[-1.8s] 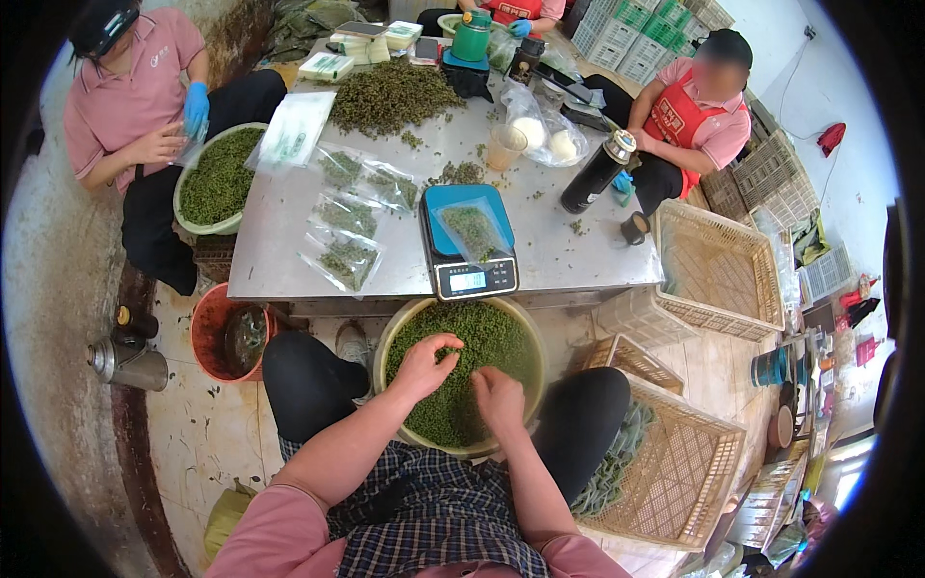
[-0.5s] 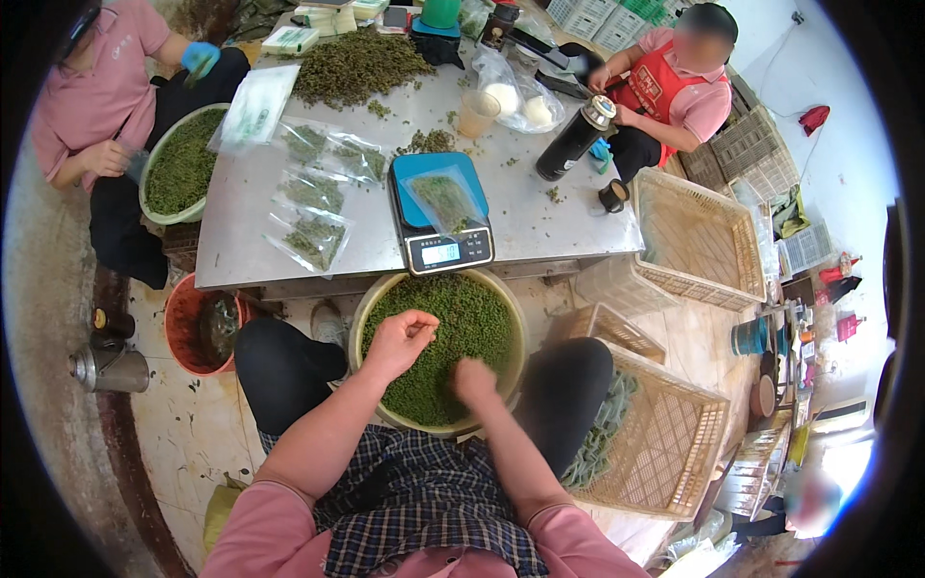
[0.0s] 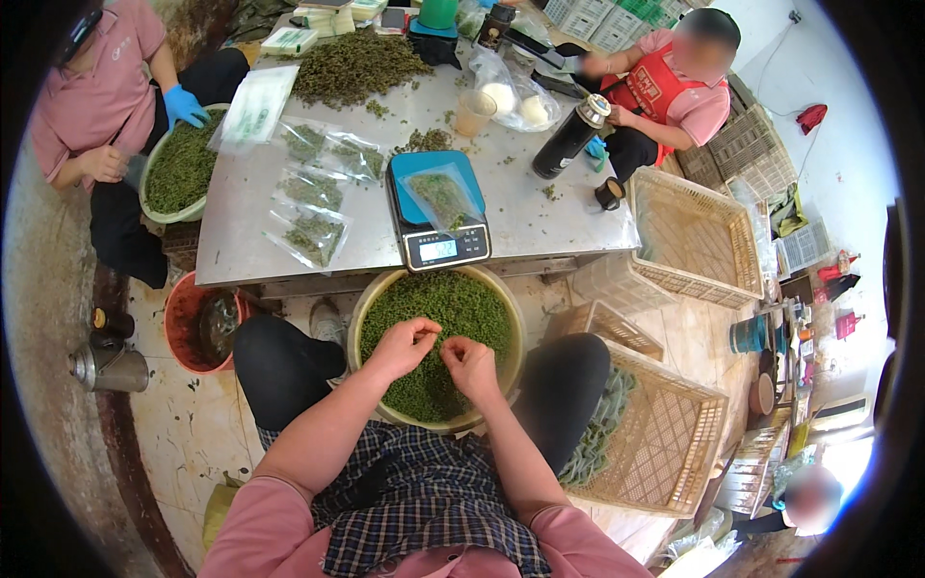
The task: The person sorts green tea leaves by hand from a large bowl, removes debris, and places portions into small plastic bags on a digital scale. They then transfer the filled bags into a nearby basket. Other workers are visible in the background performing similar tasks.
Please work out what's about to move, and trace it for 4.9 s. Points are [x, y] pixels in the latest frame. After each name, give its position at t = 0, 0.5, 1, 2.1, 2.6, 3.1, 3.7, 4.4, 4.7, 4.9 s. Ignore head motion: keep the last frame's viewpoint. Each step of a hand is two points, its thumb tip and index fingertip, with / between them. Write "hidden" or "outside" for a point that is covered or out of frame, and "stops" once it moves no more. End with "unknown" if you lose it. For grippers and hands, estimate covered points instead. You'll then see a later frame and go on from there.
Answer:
clear plastic bag of green leaves: [442, 199] [442, 199] [442, 199] [416, 350] [444, 358] [636, 427] hidden hidden hidden hidden
left hand: [433, 336]/[437, 330] [430, 327]/[434, 320] [421, 315]/[426, 305] [447, 367]/[442, 335] [455, 367]/[455, 339] [445, 355]/[453, 339] [265, 229]/[261, 232] [426, 247]/[431, 236] [413, 334]/[420, 326] [420, 348]/[426, 341]
right hand: [445, 351]/[447, 347] [474, 249]/[476, 246] [466, 308]/[468, 294] [450, 370]/[449, 357] [512, 378]/[524, 353] [644, 433]/[640, 435] [628, 373]/[629, 365] [427, 399]/[434, 400] [415, 404]/[428, 396] [431, 389]/[436, 374]

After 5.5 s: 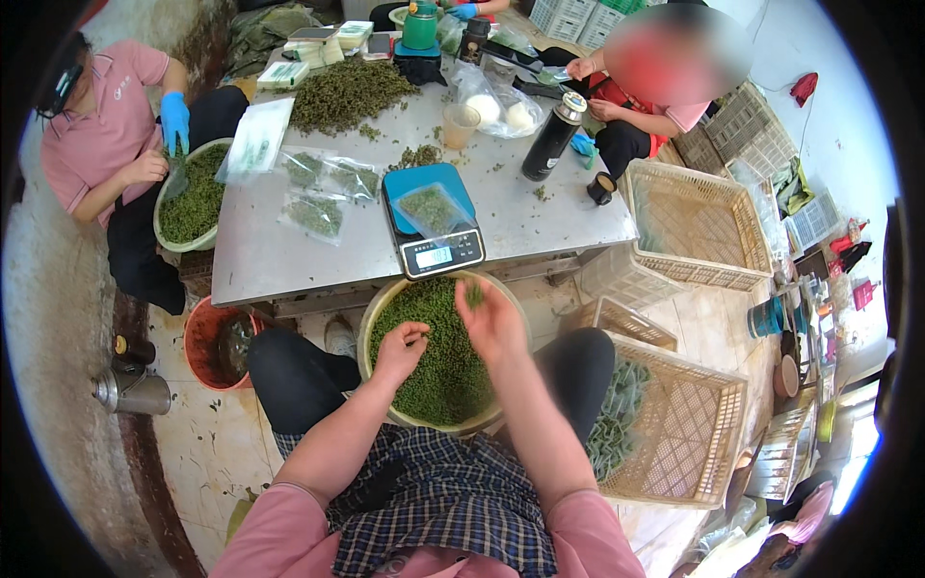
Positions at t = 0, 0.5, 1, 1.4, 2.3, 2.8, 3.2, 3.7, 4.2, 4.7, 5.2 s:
clear plastic bag of green leaves: [431, 210] [431, 210] [431, 210] [431, 210] [431, 210] [431, 210] [431, 210] [431, 210] [413, 269] [425, 361] [585, 365]
left hand: [425, 341]/[425, 330] [420, 332]/[421, 320] [437, 348]/[439, 337] [436, 348]/[440, 340] [439, 329]/[444, 327] [437, 336]/[435, 335] [443, 343]/[438, 342] [413, 327]/[417, 309] [411, 317]/[387, 275] [445, 380]/[441, 349] [465, 365]/[471, 326]
right hand: [492, 283]/[479, 277] [443, 408]/[455, 402] [449, 374]/[455, 370] [457, 352]/[460, 342] [451, 334]/[452, 326] [475, 328]/[474, 320] [474, 251]/[474, 237] [496, 290]/[493, 274] [432, 301]/[422, 291] [449, 384]/[456, 367] [599, 391]/[605, 379]

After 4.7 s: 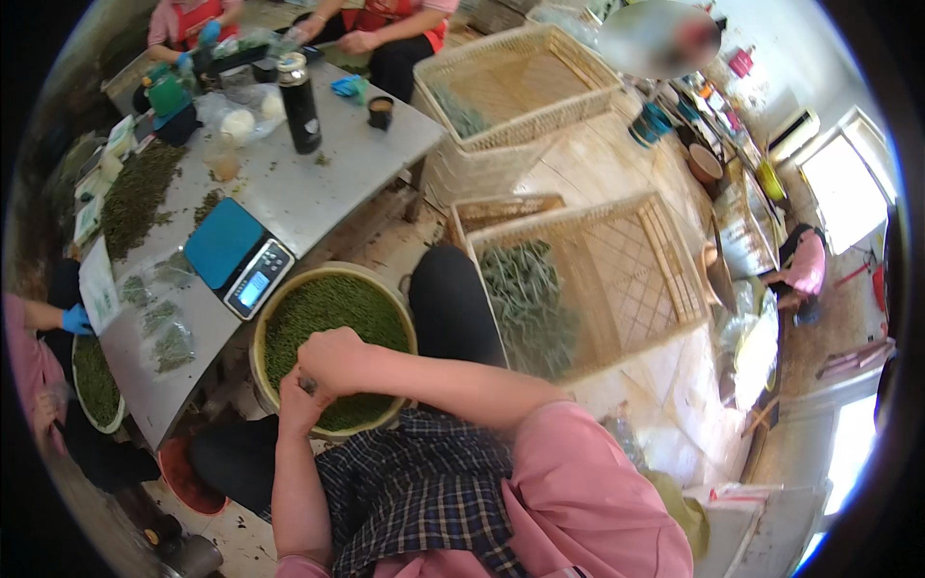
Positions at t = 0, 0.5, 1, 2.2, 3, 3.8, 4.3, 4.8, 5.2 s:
clear plastic bag of green leaves: [306, 383] [431, 295] hidden hidden hidden hidden hidden hidden hidden
clear plastic bag of green leaves: [173, 351] [173, 351] [173, 351] [223, 252] [226, 257] [226, 257] [226, 257] [226, 257] [226, 310]
left hand: [339, 385]/[321, 360] [333, 366]/[314, 330] [279, 374]/[277, 361] [227, 271]/[223, 270] [335, 368]/[335, 360] [313, 361]/[313, 355] [312, 359]/[312, 353] [313, 362]/[304, 347] [258, 360]/[212, 352]
right hand: [328, 394]/[326, 374] [468, 308]/[463, 295] [579, 349]/[581, 350] [376, 379]/[378, 375] [336, 372]/[329, 362] [297, 265]/[289, 267] [374, 397]/[381, 391] [301, 309]/[293, 290] [243, 308]/[240, 307]

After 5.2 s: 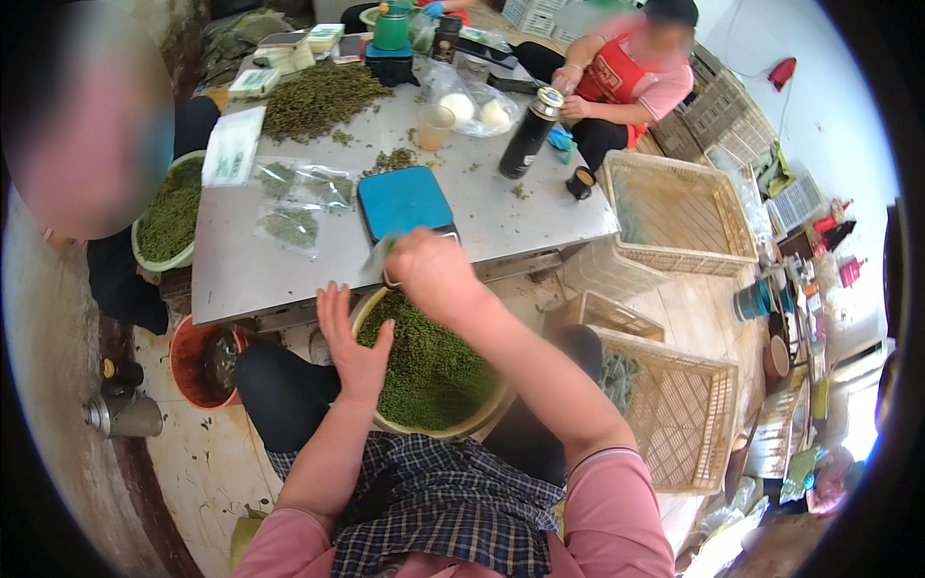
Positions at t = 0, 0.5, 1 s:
clear plastic bag of green leaves: [380, 262] [404, 365] [415, 334]
left hand: [384, 323]/[348, 289] [430, 376]/[426, 349] [411, 357]/[409, 338]
right hand: [410, 275]/[407, 272] [422, 392]/[430, 370] [420, 378]/[419, 377]

